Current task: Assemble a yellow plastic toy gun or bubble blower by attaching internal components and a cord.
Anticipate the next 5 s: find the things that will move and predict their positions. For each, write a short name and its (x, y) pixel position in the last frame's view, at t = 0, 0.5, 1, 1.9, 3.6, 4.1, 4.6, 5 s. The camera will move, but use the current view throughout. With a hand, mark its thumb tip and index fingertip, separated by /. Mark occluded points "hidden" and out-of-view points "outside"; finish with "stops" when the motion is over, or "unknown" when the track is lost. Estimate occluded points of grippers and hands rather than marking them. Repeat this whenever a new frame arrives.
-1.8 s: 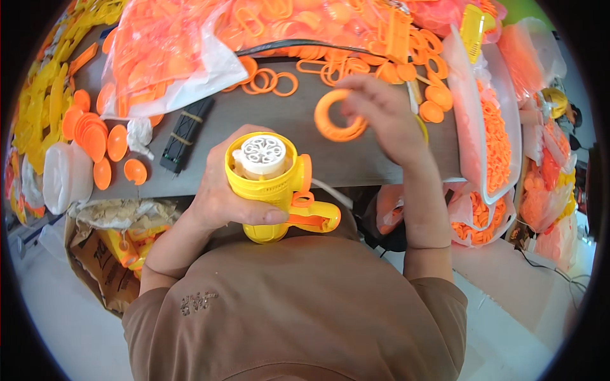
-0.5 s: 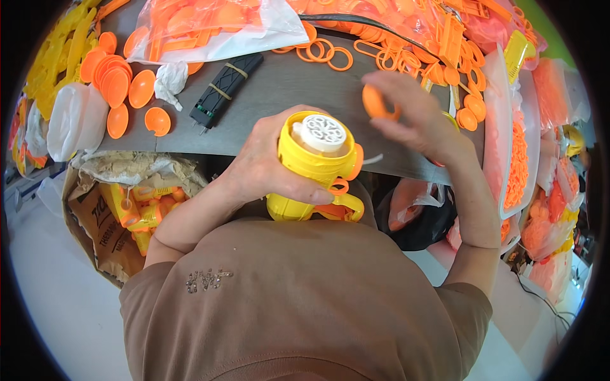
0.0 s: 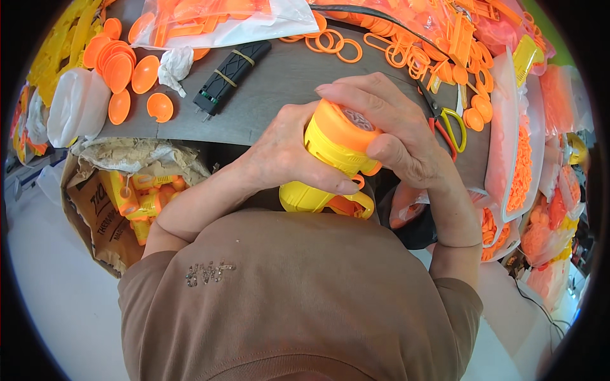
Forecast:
yellow toy bubble gun: (329, 162) (326, 173) (323, 173) (294, 98) (336, 100) (312, 142) (309, 196) (303, 224)
orange nozzle ring: (349, 124) (341, 141) (337, 138) (311, 13) (421, 105) (405, 145) (395, 221) hidden
orange dome cap: (145, 74) (145, 74) (145, 74) (145, 74) (213, 104) (242, 141) (245, 185) (244, 222)
left hand: (350, 185)/(355, 134) (340, 193)/(356, 148) (340, 193)/(348, 117) (313, 60)/(333, 36) (161, 85)/(180, 77) (220, 100)/(250, 71) (252, 99)/(320, 126) (278, 131)/(334, 144)
right hand: (365, 150)/(328, 94) (354, 157)/(320, 123) (354, 174)/(343, 131) (435, 88)/(417, 33) (434, 101)/(408, 74) (402, 160)/(384, 109) (364, 233)/(375, 180) (378, 266)/(374, 231)

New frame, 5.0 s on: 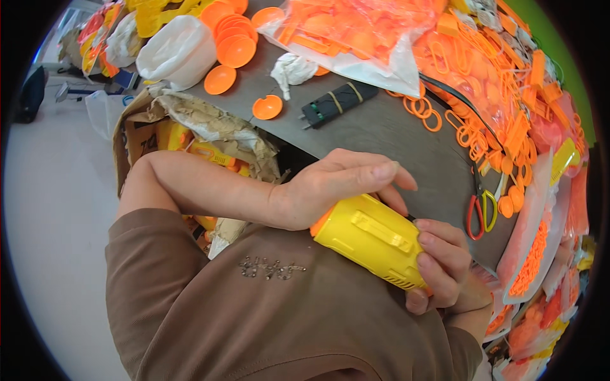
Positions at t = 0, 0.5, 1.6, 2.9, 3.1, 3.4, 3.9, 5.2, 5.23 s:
yellow toy bubble gun: (370, 240) (366, 232) (370, 221) (397, 151) (395, 155) (397, 162) (398, 167) (404, 169) (406, 169)
orange nozzle ring: hidden hidden hidden (443, 169) (442, 171) (441, 173) (438, 177) (448, 184) (449, 184)
orange dome cap: (320, 223) (316, 214) (328, 201) (351, 134) (349, 139) hidden hidden (366, 149) (366, 148)
small orange sight piece: hidden hidden hidden hidden (395, 102) (406, 132) (406, 138) stops
left hand: (389, 165)/(406, 189) (371, 130)/(400, 184) (395, 113)/(402, 182) (316, 39)/(319, 32) (388, 106)/(391, 95) (404, 134)/(417, 126) (393, 177)/(408, 134) (387, 179)/(389, 133) (389, 179)/(390, 133)
right hand: (410, 291)/(420, 260) (420, 285)/(418, 247) (434, 279)/(424, 239) (420, 171)/(441, 141) (422, 171)/(440, 140) (417, 169)/(442, 143) (417, 173)/(437, 148) (445, 174)/(447, 159) (442, 175)/(448, 161)

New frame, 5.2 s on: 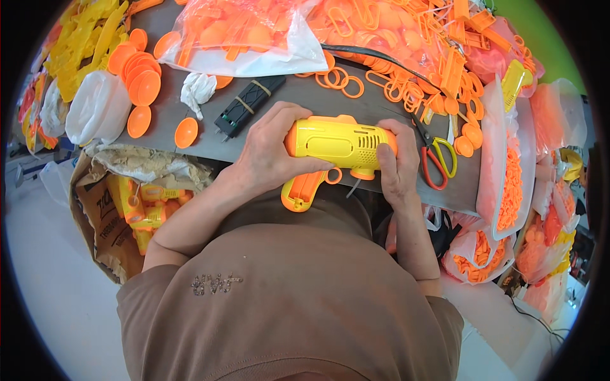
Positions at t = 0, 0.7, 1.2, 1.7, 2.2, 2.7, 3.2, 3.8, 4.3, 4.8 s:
yellow toy bubble gun: (338, 146) (334, 132) (334, 132) (336, 130) (334, 125) (318, 127) (322, 128) (334, 133) (333, 127) (332, 122)
orange nozzle ring: (391, 146) (385, 135) (387, 135) (388, 133) (386, 129) (387, 125) (387, 123) (386, 139) (384, 133) (383, 128)
orange dome cap: (290, 139) (283, 130) (284, 130) (286, 127) (285, 120) (286, 125) (286, 129) (282, 125) (281, 123) (280, 121)
small orange sight piece: (326, 118) (322, 106) (322, 105) (323, 104) (322, 100) (327, 102) (328, 103) (329, 105) (326, 101) (324, 96)
orange oval trim loop: hidden hidden hidden (401, 80) (326, 171) (324, 128) (321, 132) (319, 135) (318, 129) (316, 124)
left hand: (324, 162)/(310, 116) (320, 152)/(301, 108) (320, 152)/(301, 108) (321, 150)/(301, 100) (314, 173)/(312, 161) (290, 123)/(299, 100) (307, 132)/(307, 101) (301, 142)/(298, 99) unknown
right hand: (380, 140)/(384, 123) (394, 91)/(402, 90) (389, 104)/(397, 103) (398, 90)/(403, 82) (337, 190)/(334, 166) (339, 141)/(330, 116) (341, 146)/(323, 122) (441, 137)/(450, 122) (451, 130)/(459, 130) (452, 131)/(457, 133)

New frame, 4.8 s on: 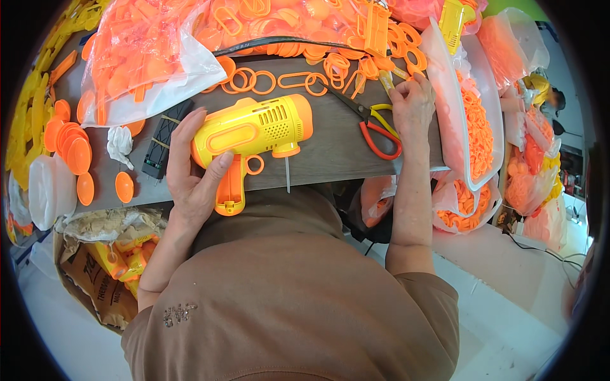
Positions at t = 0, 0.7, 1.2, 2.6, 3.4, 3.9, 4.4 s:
yellow toy bubble gun: (250, 129) (228, 145) (228, 145) (228, 145) (230, 138) (232, 136) (237, 135)
small orange sight piece: (231, 107) hidden hidden (213, 116) (222, 111) (225, 110) (230, 109)
BUBBLE logo sticker: (387, 82) (281, 94) (225, 104) (288, 112) (241, 137) stops
BUBBLE logo sticker: hidden (274, 83) (207, 105) (175, 176) hidden hidden hidden
left hand: (226, 154)/(202, 114) (288, 91)/(301, 79) (224, 96)/(236, 94) (183, 164)/(201, 154) (214, 184)/(210, 180) (216, 185)/(213, 179) (217, 182)/(216, 179)
right hand: (393, 90)/(400, 90) (304, 99)/(303, 99) (256, 105)/(258, 96) (305, 124)/(306, 106) (260, 135)/(246, 112) (262, 139)/(250, 115) (273, 151)/(259, 125)

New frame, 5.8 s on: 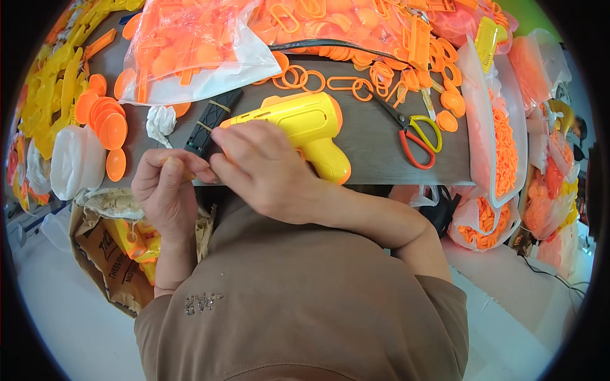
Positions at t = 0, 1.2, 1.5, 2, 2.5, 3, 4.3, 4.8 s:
small orange sight piece: (288, 97) (281, 99) (278, 98) (280, 99) (272, 105) stops
orange oval trim loop: (344, 84) (312, 126) (299, 123) (296, 125) hidden hidden (296, 125) (296, 125)
BUBBLE logo sticker: hidden (277, 171) (278, 163) (287, 163) (270, 144) (290, 145) (287, 143) (305, 138)
left hand: (166, 158)/(178, 156) (275, 169)/(267, 163) (277, 161)/(266, 157) (278, 165)/(273, 161) (270, 144)/(273, 145) (259, 136)/(269, 145) (263, 142)/(269, 144) (259, 146)/(270, 142)
right hand: (238, 174)/(226, 155) (322, 112)/(311, 105) (308, 116)/(302, 112) (315, 121)/(300, 115) (293, 134)/(292, 127) (301, 114)/(297, 126) (294, 167)/(308, 154) (324, 149)/(338, 135)

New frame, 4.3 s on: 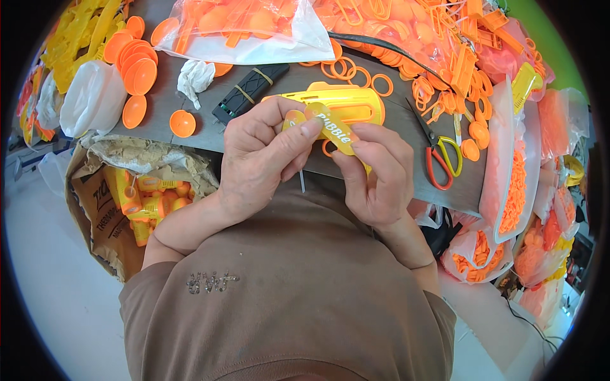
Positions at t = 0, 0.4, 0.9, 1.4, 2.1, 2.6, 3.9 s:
yellow toy bubble gun: (334, 110) (334, 110) (334, 113) (333, 112) (330, 113) (330, 116) (335, 126)
small orange sight piece: (331, 86) (331, 86) (331, 85) (329, 85) (328, 86) (329, 89) (335, 98)
orange oval trim loop: (347, 112) (347, 112) (348, 114) (349, 114) (347, 118) (345, 123) (349, 126)
BUBBLE logo sticker: (333, 128) (350, 128) (384, 114) (353, 113) (349, 118) (346, 123) (349, 126)
left hand: (310, 120)/(313, 124) (305, 122)/(314, 123) (299, 154)/(304, 145) (302, 153)/(303, 147) (297, 154)/(300, 149) (302, 158)/(301, 151) (309, 157)/(305, 152)
right hand: (331, 154)/(355, 143) (363, 144)/(385, 133) (400, 120)/(407, 102) (372, 120)/(377, 93) (365, 129)/(374, 102) (368, 115)/(364, 98) (372, 127)/(369, 104)

